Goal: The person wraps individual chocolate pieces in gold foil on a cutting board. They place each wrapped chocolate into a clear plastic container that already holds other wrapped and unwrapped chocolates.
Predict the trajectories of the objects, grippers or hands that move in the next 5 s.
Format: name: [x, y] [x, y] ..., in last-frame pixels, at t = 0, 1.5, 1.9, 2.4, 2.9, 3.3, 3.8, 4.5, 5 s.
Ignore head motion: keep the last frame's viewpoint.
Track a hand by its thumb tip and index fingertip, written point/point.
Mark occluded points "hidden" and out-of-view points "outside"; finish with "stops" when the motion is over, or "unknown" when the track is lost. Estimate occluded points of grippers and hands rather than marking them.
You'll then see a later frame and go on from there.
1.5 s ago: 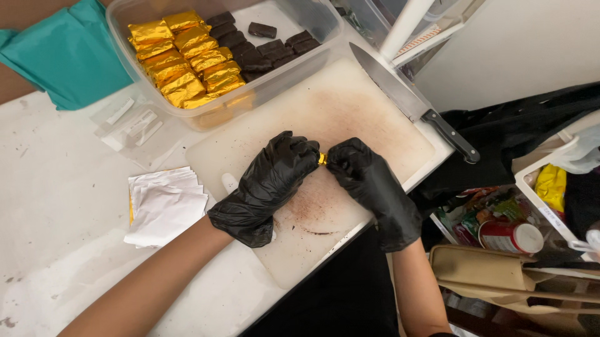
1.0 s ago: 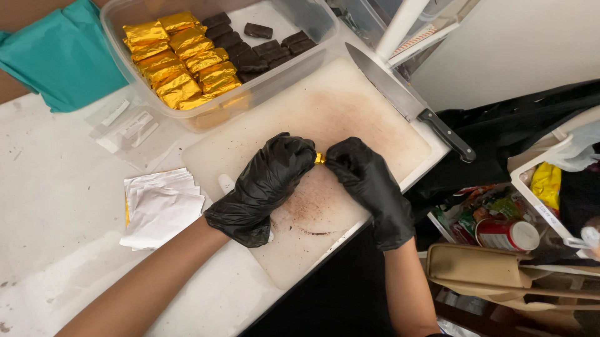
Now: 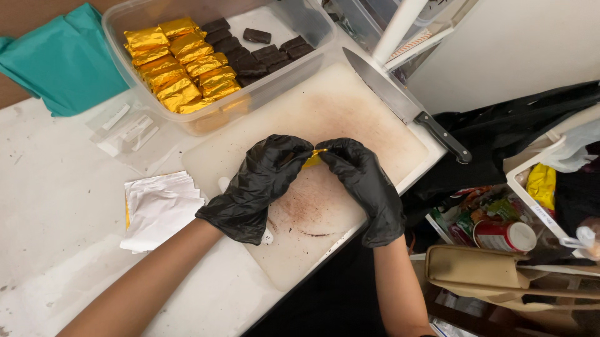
gold foil-wrapped chocolate: [314, 156] [314, 150] [313, 152] [313, 154] [314, 153] [315, 152] [314, 152] [316, 152] [299, 135]
left hand: [305, 169]/[304, 144] [312, 162]/[308, 146] [311, 158]/[308, 145] [311, 155]/[307, 146] [309, 149]/[307, 144] [311, 141]/[309, 138] [311, 142]/[310, 142] [307, 142]/[308, 145] [291, 138]/[295, 144]
right hand: [319, 154]/[319, 146] [323, 147]/[318, 144] [318, 156]/[311, 148] [324, 157]/[311, 145] [318, 154]/[319, 142] [319, 152]/[319, 141] [321, 150]/[321, 137] [312, 156]/[319, 141] [300, 156]/[314, 132]

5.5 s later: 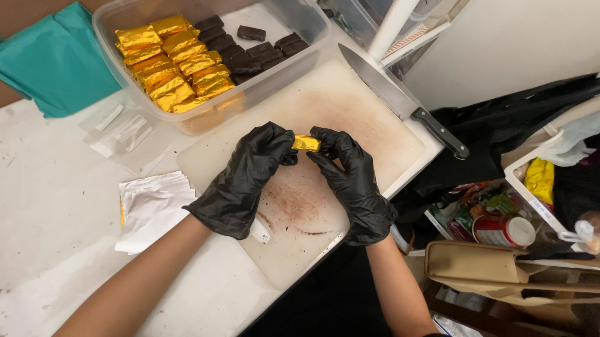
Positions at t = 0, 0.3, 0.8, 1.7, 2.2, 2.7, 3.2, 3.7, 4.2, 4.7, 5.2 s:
gold foil-wrapped chocolate: [306, 143] [306, 147] [304, 150] [297, 163] [216, 84] [225, 86] [210, 89] stops
gold foil sheet with white backing: [154, 219] [154, 219] [154, 219] [154, 219] [154, 219] [154, 219] [154, 219] [154, 219] [156, 241] [188, 228] [348, 150]
left hand: [291, 136]/[290, 148] [307, 170]/[293, 126] [307, 181]/[292, 134] [233, 179]/[226, 147] [234, 178]/[226, 146] [240, 180]/[231, 147] [226, 180]/[223, 147] [106, 193]/[98, 182] [121, 222]/[119, 205] [170, 221]/[159, 204] [299, 168]/[303, 158]
right hand: [312, 153]/[316, 131] [307, 161]/[317, 136] [317, 156]/[313, 143] [311, 169]/[301, 150] [250, 42]/[232, 28] [238, 81]/[222, 71] [262, 91]/[257, 85] [195, 262]/[165, 227] [187, 255]/[165, 236] [203, 219]/[203, 207] [360, 165]/[356, 162]

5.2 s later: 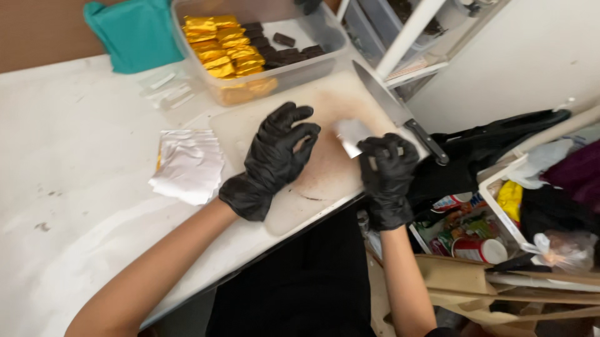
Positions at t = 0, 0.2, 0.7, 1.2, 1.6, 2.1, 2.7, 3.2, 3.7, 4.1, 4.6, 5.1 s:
gold foil sheet with white backing: [352, 137] [344, 140] [336, 137] stops
dark chocolate piece: [284, 39] [284, 39] [284, 39] [284, 39] [284, 39] [284, 39] [284, 39] [284, 39] [284, 39] [284, 41] [305, 21] [347, 135]
left hand: [313, 137]/[318, 129] [320, 152]/[329, 133] [330, 175]/[339, 152] [332, 180]/[342, 153] [329, 179]/[338, 151] [329, 175]/[337, 145] [328, 167]/[331, 134] [321, 148]/[309, 117] [312, 138]/[312, 112] [312, 140]/[313, 116] [316, 144]/[316, 119] [316, 136]/[310, 113]
right hand: [361, 150]/[359, 144] [351, 158]/[350, 149] [337, 159]/[343, 140] [347, 152]/[356, 131] [345, 152]/[360, 128] [335, 155]/[352, 129] [344, 153]/[362, 132] [313, 45]/[307, 30] [277, 39]/[289, 31] [276, 38]/[285, 43] outside [358, 132]/[360, 124]

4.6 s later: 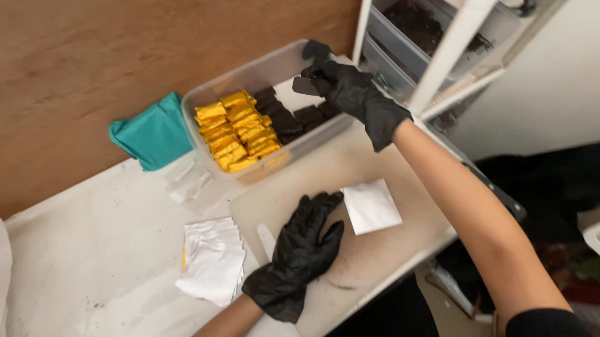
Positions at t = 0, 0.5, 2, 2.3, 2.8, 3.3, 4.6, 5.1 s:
gold foil sheet with white backing: [371, 206] [371, 206] [371, 206] [371, 206] [362, 203] [360, 209] [356, 206] [356, 206]
dark chocolate piece: [307, 86] [378, 198] [362, 201] [359, 201] [360, 203] [359, 209] [355, 200] [355, 201]
left hand: [338, 224]/[334, 196] [337, 215]/[327, 186] [334, 204]/[344, 172] [339, 199]/[343, 177] [342, 196]/[340, 177] [348, 202]/[348, 177] [359, 205]/[363, 182] [356, 206]/[360, 184]
right hand: [312, 62]/[307, 55] [390, 193]/[392, 182] [364, 212]/[372, 183] [357, 206]/[365, 183] [359, 211]/[368, 183] [358, 215]/[371, 198] [362, 212]/[363, 184] [362, 207]/[371, 186]

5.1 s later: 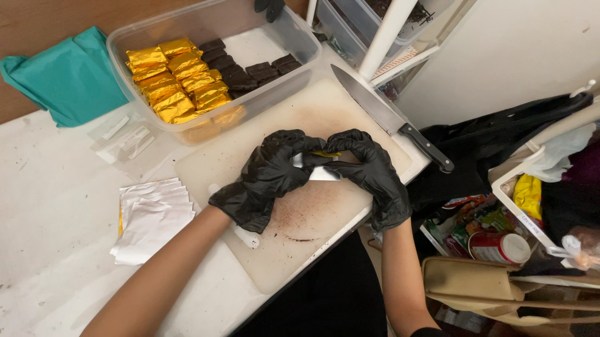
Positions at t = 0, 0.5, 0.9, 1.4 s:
left hand: [318, 166]/[322, 144] [313, 157]/[314, 143] [316, 154]/[311, 135] [306, 161]/[302, 136]

